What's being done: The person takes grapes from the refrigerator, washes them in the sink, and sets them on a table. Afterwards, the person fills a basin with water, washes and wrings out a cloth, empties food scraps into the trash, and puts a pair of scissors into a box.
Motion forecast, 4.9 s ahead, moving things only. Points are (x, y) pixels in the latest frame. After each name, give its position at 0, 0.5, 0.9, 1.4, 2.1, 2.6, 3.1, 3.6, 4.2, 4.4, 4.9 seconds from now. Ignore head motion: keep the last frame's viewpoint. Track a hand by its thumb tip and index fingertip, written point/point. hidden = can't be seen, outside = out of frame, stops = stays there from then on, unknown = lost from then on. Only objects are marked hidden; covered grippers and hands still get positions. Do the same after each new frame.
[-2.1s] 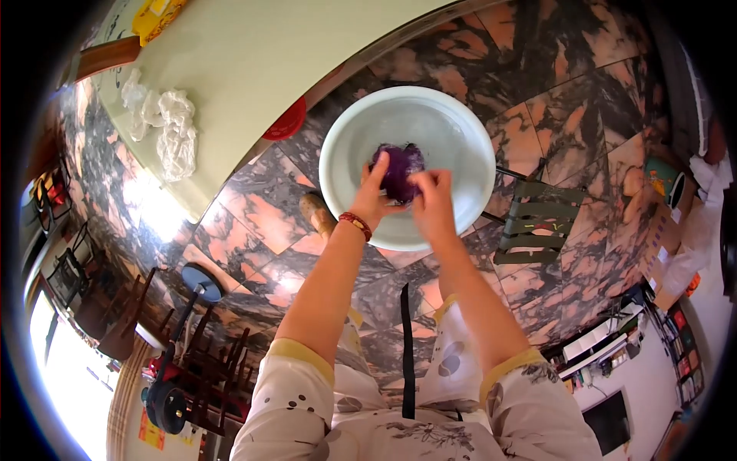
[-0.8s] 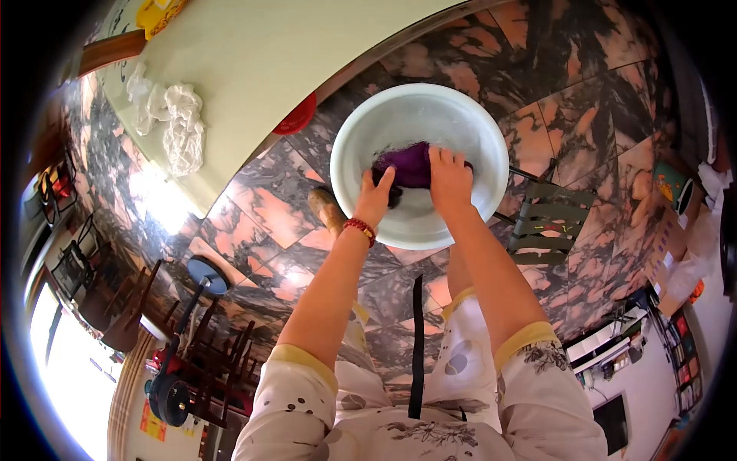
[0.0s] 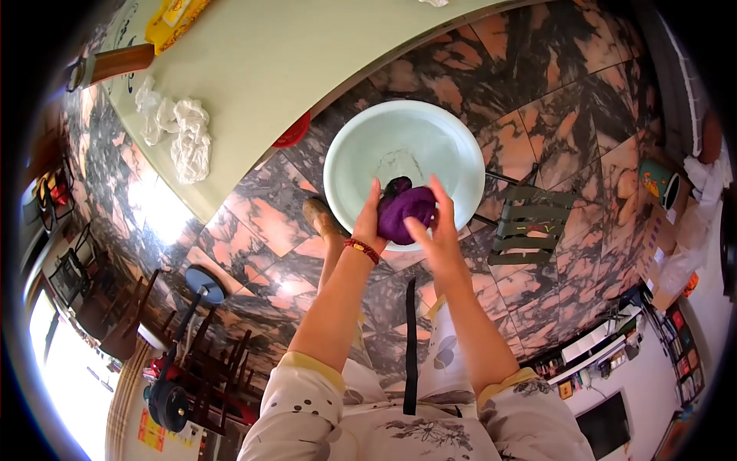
purple cloth: (405, 212) (412, 220) (426, 222) (404, 253) (410, 278) (405, 253) (405, 321) (396, 292) (411, 287) (414, 349) (414, 370)
left hand: (380, 181)/(403, 187) (409, 193)/(400, 204) (431, 219)/(426, 210) (464, 304)/(444, 288) (452, 345)/(443, 324) (411, 256)/(390, 213) (392, 343)/(444, 321) (427, 306)/(424, 282) (434, 316)/(427, 270) (404, 366)/(446, 335) (450, 393)/(447, 374)
right hand: (410, 223)/(427, 184) (417, 192)/(412, 197) (421, 203)/(417, 206) (398, 241)/(391, 250) (368, 275)/(384, 283) (382, 219)/(396, 233) (387, 345)/(326, 289) (360, 250)/(364, 246) (385, 234)/(402, 215) (436, 343)/(386, 266) (360, 371)/(399, 364)

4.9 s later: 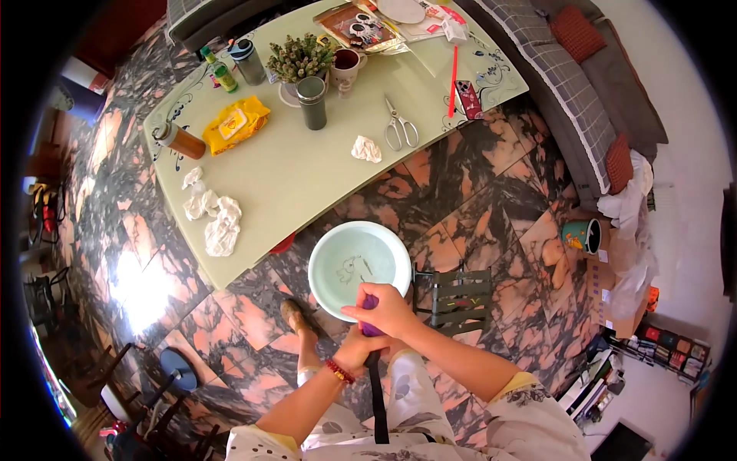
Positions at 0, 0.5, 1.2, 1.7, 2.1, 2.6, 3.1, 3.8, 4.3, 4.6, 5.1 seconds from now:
purple cloth: (371, 319) (369, 319) (366, 320) (366, 322) (361, 324) (309, 328) (323, 332) (364, 269) (375, 264) (375, 260) (373, 256)
left hand: (394, 338)/(391, 332) (388, 322)/(376, 314) (387, 322)/(370, 316) (381, 327)/(362, 315) (380, 341)/(351, 325) (330, 343)/(304, 332) (343, 334)/(324, 336) (384, 272)/(365, 273) (393, 267)/(373, 265) (393, 263)/(373, 262) (392, 258)/(373, 260)
right hand: (346, 313)/(363, 312) (358, 288)/(364, 300) (361, 280)/(364, 296) (365, 277)/(363, 297) (360, 297)/(368, 289) (375, 271)/(372, 265) (366, 152)/(360, 141) (404, 112)/(403, 104) (459, 99)/(476, 94) stops

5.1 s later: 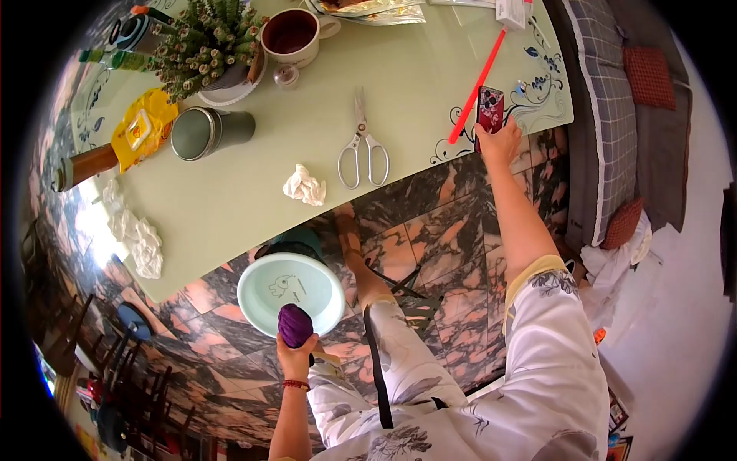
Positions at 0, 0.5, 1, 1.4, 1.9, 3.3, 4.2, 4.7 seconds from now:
purple cloth: (295, 326) (291, 326) (281, 333) (288, 337) (300, 333) (294, 331) (296, 328) (267, 372)
silver scissors: (362, 144) (362, 144) (362, 144) (362, 144) (362, 144) (362, 144) (362, 144) (386, 198)
long red-handled tool with white head: (481, 77) (481, 77) (469, 83) (467, 66) (487, 52) (374, 202) hidden hidden
left hand: (314, 336)/(295, 327) (311, 336)/(294, 327) (302, 345)/(284, 335) (310, 349)/(289, 338) (324, 347)/(302, 337) (314, 342)/(294, 331) (315, 340)/(300, 333) (289, 384)/(269, 369)
right hand: (478, 126)/(512, 118) (457, 128)/(474, 124) (434, 144)/(444, 137) (428, 124)/(434, 116) (462, 125)/(475, 113) (368, 206)/(366, 199) (376, 191)/(389, 181) (388, 221)/(392, 215)

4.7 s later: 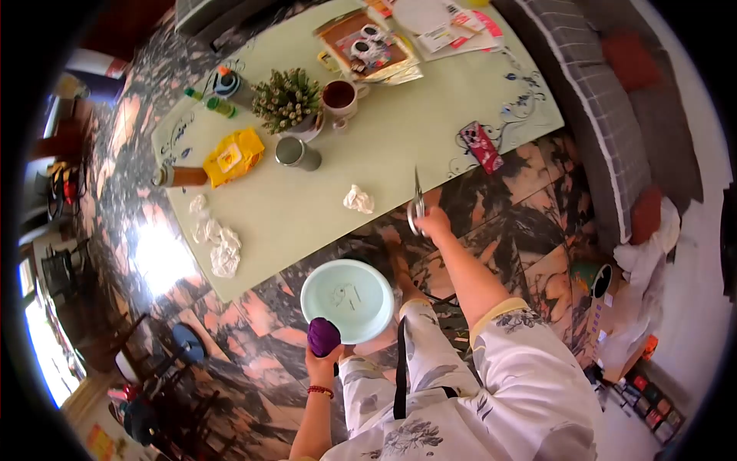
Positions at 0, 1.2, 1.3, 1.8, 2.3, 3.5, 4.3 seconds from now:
purple cloth: (322, 337) outside outside outside outside outside outside
silver scissors: (417, 205) outside outside outside outside outside outside
left hand: (341, 347)/(325, 337) outside outside outside outside outside outside
right hand: (419, 220)/(422, 217) outside outside outside outside outside outside

